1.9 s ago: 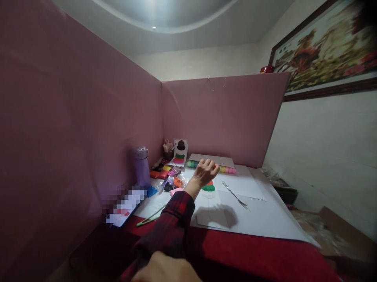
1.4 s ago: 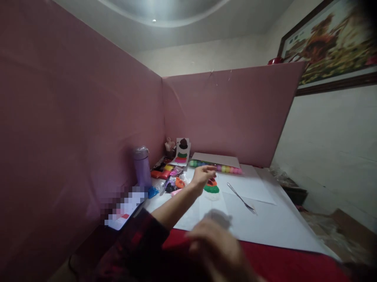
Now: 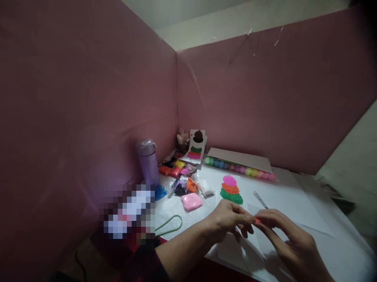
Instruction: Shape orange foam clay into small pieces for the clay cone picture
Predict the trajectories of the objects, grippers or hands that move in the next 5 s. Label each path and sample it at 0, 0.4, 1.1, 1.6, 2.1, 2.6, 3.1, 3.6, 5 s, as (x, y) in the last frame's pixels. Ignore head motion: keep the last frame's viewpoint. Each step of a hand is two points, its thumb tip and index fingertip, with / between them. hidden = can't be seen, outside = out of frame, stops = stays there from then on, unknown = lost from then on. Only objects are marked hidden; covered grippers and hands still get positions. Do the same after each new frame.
small piece of orange foam clay: (257, 222) (251, 213) (255, 213) (252, 213) (251, 209) (255, 216) (256, 217) (256, 213) (252, 210)
left hand: (259, 218)/(254, 226) (250, 207)/(244, 208) (257, 209)/(255, 214) (255, 210)/(249, 213) (257, 212)/(248, 209) (259, 210)/(255, 224) (259, 214)/(255, 220) (258, 210)/(256, 219) (253, 206)/(248, 210)
right hand: (258, 224)/(257, 222) (255, 213)/(252, 214) (258, 212)/(254, 211) (255, 212)/(256, 217) (259, 210)/(253, 213) (255, 219)/(250, 211) (254, 218)/(252, 216) (257, 215)/(256, 214) (261, 217)/(256, 217)

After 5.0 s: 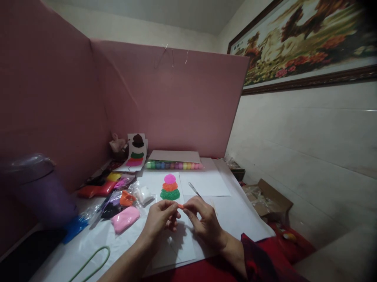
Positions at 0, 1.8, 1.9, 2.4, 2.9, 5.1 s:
small piece of orange foam clay: (180, 207) hidden (182, 212) (183, 213) (183, 214) (185, 211)
left hand: (181, 202)/(179, 207) (180, 206)/(181, 212) (183, 208)/(182, 214) (184, 209)/(181, 213) (185, 211)/(181, 215) (184, 212)/(183, 216)
right hand: (186, 210)/(184, 211) (186, 213)/(182, 218) (186, 215)/(183, 215) (185, 215)/(182, 221) (185, 216)/(183, 220) (190, 208)/(189, 210)

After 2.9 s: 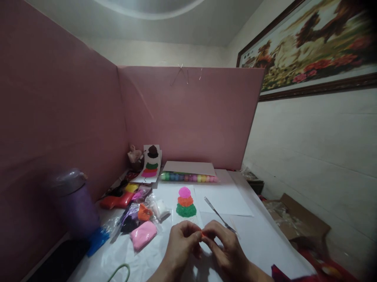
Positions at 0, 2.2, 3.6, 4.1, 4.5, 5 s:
small piece of orange foam clay: (203, 235) (206, 232) (198, 232) (196, 232) (194, 232) hidden
clear plastic bag of orange clay: (145, 212) (145, 212) (145, 212) (145, 212) (145, 212) (157, 212)
left hand: (206, 231)/(201, 235) (206, 234)/(204, 237) (201, 227)/(203, 231) (200, 225)/(200, 227) (196, 220)/(197, 221) (157, 191)/(158, 193)
right hand: (206, 237)/(204, 242) (211, 229)/(210, 230) (206, 235)/(202, 229) (208, 235)/(203, 233) (210, 228)/(205, 229) (188, 213)/(187, 221)

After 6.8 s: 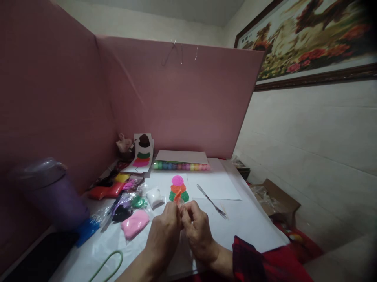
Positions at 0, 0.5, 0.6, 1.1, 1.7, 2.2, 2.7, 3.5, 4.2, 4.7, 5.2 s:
clear plastic bag of orange clay: (178, 197) (177, 197) (176, 199) (176, 198) (174, 199) (173, 204) (170, 202) (171, 202) (169, 202) (164, 197) (166, 197)
left hand: (176, 210)/(178, 218) (177, 211)/(176, 219) (174, 212)/(175, 220) (175, 208)/(171, 218) (177, 202)/(175, 199) (179, 204)/(169, 204) (176, 200)/(167, 201) (175, 199)/(167, 203) (174, 199)/(166, 202) (165, 192)/(160, 197) (168, 194)/(163, 196)
right hand: (183, 210)/(182, 216) (184, 215)/(179, 220) (184, 216)/(179, 221) (185, 216)/(176, 213) (181, 207)/(177, 200) (178, 213)/(176, 207) (183, 207)/(183, 208) (184, 208)/(182, 210) (193, 198)/(190, 198) (189, 198)/(186, 195) (184, 201)/(183, 207)

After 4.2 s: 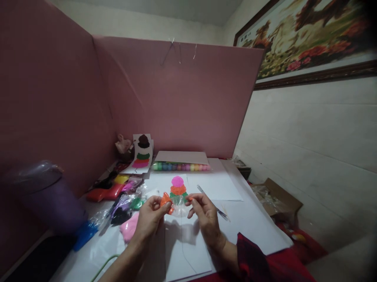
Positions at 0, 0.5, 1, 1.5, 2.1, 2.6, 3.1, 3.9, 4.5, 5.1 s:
small piece of orange foam clay: hidden hidden hidden (192, 206) (196, 210) (195, 210) (194, 211) (197, 208) (194, 210) (192, 214)
clear plastic bag of orange clay: (168, 204) (163, 199) (165, 200) (168, 202) (172, 205) (168, 202) (170, 203) (172, 205) (169, 202) (167, 201)
left hand: (174, 201)/(166, 204) (165, 194)/(159, 199) (168, 196)/(162, 198) (171, 199)/(167, 200) (175, 203)/(172, 204) (171, 199)/(166, 200) (173, 200)/(169, 201) (175, 203)/(171, 204) (172, 200)/(167, 201) (171, 199)/(166, 200)
right hand: (193, 199)/(190, 199) (189, 199)/(186, 197) (184, 203)/(183, 209) (184, 204)/(183, 206) (185, 207)/(188, 212) (185, 203)/(184, 211) (181, 208)/(187, 215) (184, 202)/(189, 210) (182, 204)/(184, 211) (177, 212)/(183, 218)

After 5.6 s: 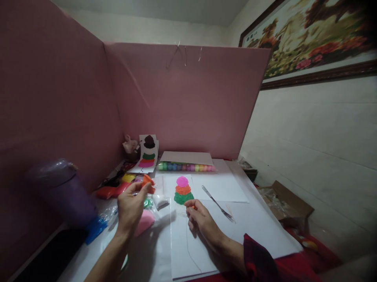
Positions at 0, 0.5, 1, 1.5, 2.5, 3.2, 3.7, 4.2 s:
small piece of orange foam clay: (194, 207) (191, 202) (181, 213) (184, 214) (185, 217) (186, 210) (184, 210) (185, 203)
clear plastic bag of orange clay: (149, 185) (132, 191) stops
left hand: (152, 184)/(151, 186) (160, 193)/(158, 190) (188, 209)/(192, 213) (184, 205)/(186, 200) (186, 209)/(182, 211) (185, 208)/(186, 203) (185, 206)/(187, 211) (178, 202)/(175, 203)
right hand: (188, 206)/(186, 207) (188, 204)/(188, 202) (187, 217)/(181, 216) (186, 219)/(183, 213) (184, 219)/(183, 217) (189, 206)/(189, 208) (187, 214)/(186, 213) (188, 207)/(189, 206)

